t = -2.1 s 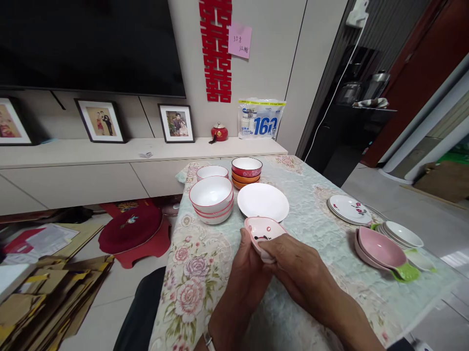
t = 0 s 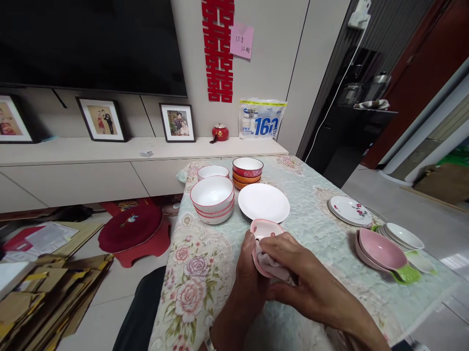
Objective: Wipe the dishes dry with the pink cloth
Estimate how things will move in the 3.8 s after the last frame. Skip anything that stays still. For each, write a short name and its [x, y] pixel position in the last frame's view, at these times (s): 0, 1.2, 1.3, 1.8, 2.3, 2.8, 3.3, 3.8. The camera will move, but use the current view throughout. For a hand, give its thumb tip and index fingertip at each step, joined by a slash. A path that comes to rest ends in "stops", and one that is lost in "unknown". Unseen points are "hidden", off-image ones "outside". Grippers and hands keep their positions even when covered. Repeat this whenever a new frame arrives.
pink square dish with cat print: hidden [272, 238] [267, 238] [272, 242] [268, 250] [276, 264] [282, 267] [276, 253]
pale pink cloth: [272, 264] [276, 252] [271, 253] [277, 258] [276, 278] [273, 245] [288, 248] [272, 280]
right hand: [268, 284]/[260, 262] [270, 260]/[269, 265] [265, 257]/[262, 259] [273, 262]/[272, 266] [267, 293]/[266, 280] [279, 245]/[271, 249] [293, 238]/[288, 235] [274, 281]/[265, 287]

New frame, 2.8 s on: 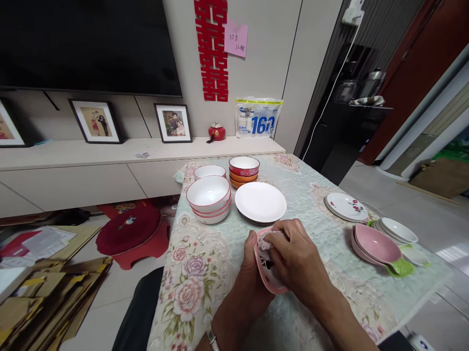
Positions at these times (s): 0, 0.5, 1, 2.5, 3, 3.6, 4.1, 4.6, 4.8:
pink square dish with cat print: [270, 261] [277, 264] [271, 251] [273, 263] [269, 260] [263, 250] [260, 248] [260, 237] [264, 239]
pale pink cloth: [268, 243] [282, 245] [266, 277] [273, 232] [268, 243] [273, 268] [265, 273] [270, 257] [263, 264]
left hand: [257, 229]/[284, 233] [258, 231]/[294, 233] [257, 230]/[282, 245] [258, 230]/[286, 230] [255, 232]/[277, 228] [250, 227]/[274, 230] [244, 225]/[271, 236] [253, 235]/[254, 216] [248, 233]/[268, 222]
right hand: [274, 242]/[267, 246] [287, 235]/[282, 233] [268, 278]/[259, 284] [280, 234]/[269, 227] [275, 241]/[267, 244] [271, 259]/[272, 273] [267, 290]/[254, 270] [263, 264]/[258, 254] [264, 280]/[260, 273]

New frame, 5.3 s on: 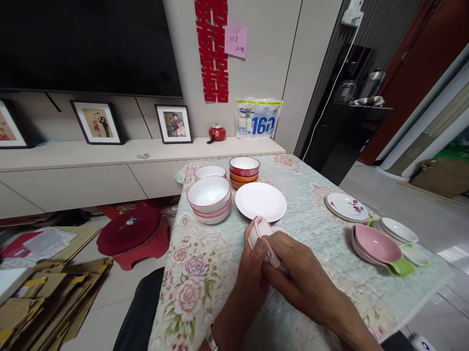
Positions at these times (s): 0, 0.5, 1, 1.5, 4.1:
pink square dish with cat print: [261, 238] [263, 240] [266, 248] [270, 262] [244, 239]
pale pink cloth: [272, 255] [273, 257] [272, 263] [270, 243] [263, 294]
left hand: [261, 236]/[266, 219] [254, 229]/[274, 222] [248, 228]/[283, 233] [258, 231]/[286, 235] [229, 222]/[247, 215]
right hand: [267, 263]/[265, 262] [270, 263]/[272, 271] [273, 272]/[274, 281] [278, 246]/[273, 249] [276, 271]/[271, 274]

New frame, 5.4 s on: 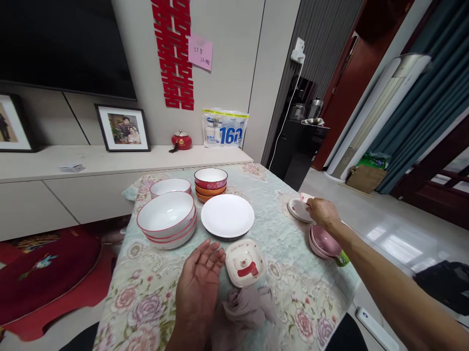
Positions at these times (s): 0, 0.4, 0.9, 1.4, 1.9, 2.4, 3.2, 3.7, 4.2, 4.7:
pink square dish with cat print: [306, 200] [298, 203] [297, 203] [296, 203] [304, 206] stops
white square dish with red-scarfed bear: [245, 263] [245, 263] [245, 263] [245, 263] [246, 260] [256, 254] [238, 247] [252, 266] [248, 275] [245, 278]
pale pink cloth: [250, 307] [250, 307] [250, 307] [250, 307] [250, 307] [250, 307] [241, 325] [281, 256] [244, 261] [243, 258]
left hand: [201, 249]/[207, 243] [204, 249]/[209, 245] [209, 248]/[211, 246] [214, 249]/[213, 246] [230, 259]/[222, 250] [236, 255]/[236, 249] [210, 235]/[230, 224] [224, 248]/[249, 237] [231, 251]/[256, 244] [231, 250]/[253, 244]
right hand: [305, 209]/[308, 204] [300, 213]/[301, 207] [294, 209]/[296, 204] [290, 211]/[293, 204] [257, 247]/[257, 255] [264, 251]/[270, 255] [253, 346]/[231, 318] [285, 262]/[279, 244] [248, 273]/[234, 258] [251, 264]/[241, 258]

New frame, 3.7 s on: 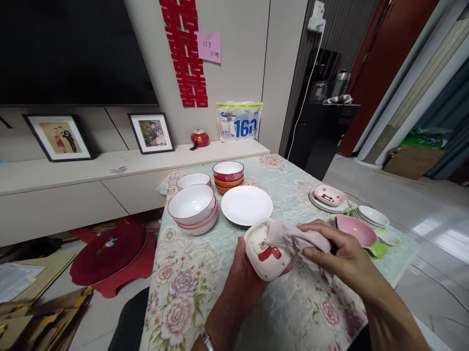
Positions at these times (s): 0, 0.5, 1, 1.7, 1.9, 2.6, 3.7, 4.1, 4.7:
white square dish with red-scarfed bear: [267, 250] [264, 256] [263, 259] [236, 251] [242, 255] [245, 259] [248, 264] stops
pale pink cloth: [300, 244] [262, 247] [261, 244] [237, 248] [244, 255] [253, 249] [252, 239] [257, 243] [258, 249]
left hand: [242, 234]/[267, 224] [250, 237]/[273, 232] [250, 236]/[271, 232] [224, 230]/[248, 229] [232, 232]/[253, 235] [238, 234]/[259, 236] [243, 236]/[263, 232] [243, 235]/[264, 233] [247, 237]/[258, 241]
right hand: [304, 249]/[298, 232] [266, 258]/[252, 243] [270, 251]/[259, 245] [244, 251]/[231, 248] [249, 256]/[241, 259] [256, 256]/[251, 252] [258, 241]/[251, 230] [263, 244]/[258, 235] [263, 253]/[256, 247]

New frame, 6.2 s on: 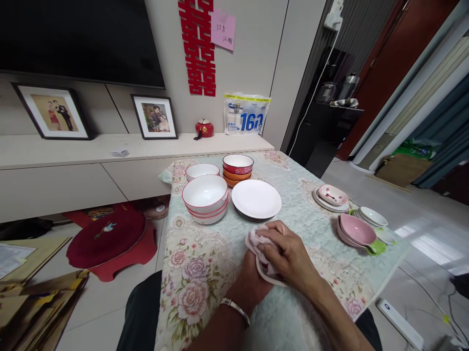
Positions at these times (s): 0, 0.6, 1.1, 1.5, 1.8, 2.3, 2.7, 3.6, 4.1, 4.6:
white square dish with red-scarfed bear: [271, 261] [279, 252] [278, 259] [279, 257] [281, 263] [280, 254] [278, 261] [279, 253] [283, 261] [283, 254]
pale pink cloth: [259, 245] [287, 238] [274, 235] [289, 245] [274, 241] [289, 244] [273, 239] [295, 248] [280, 238] [297, 245]
left hand: [267, 231]/[276, 235] [262, 228]/[287, 231] [267, 230]/[285, 228] [265, 227]/[286, 229] [272, 229]/[290, 232] [265, 229]/[290, 227] [268, 229]/[289, 228] [266, 229]/[288, 226] [274, 232]/[294, 233] [265, 229]/[291, 233]
right hand: [265, 239]/[255, 234] [290, 234]/[286, 225] [278, 236]/[270, 232] [289, 230]/[284, 237] [280, 237]/[276, 244] [293, 232]/[288, 233] [279, 238]/[272, 242] [294, 233]/[293, 242] [285, 233]/[280, 240] [295, 230]/[291, 234]

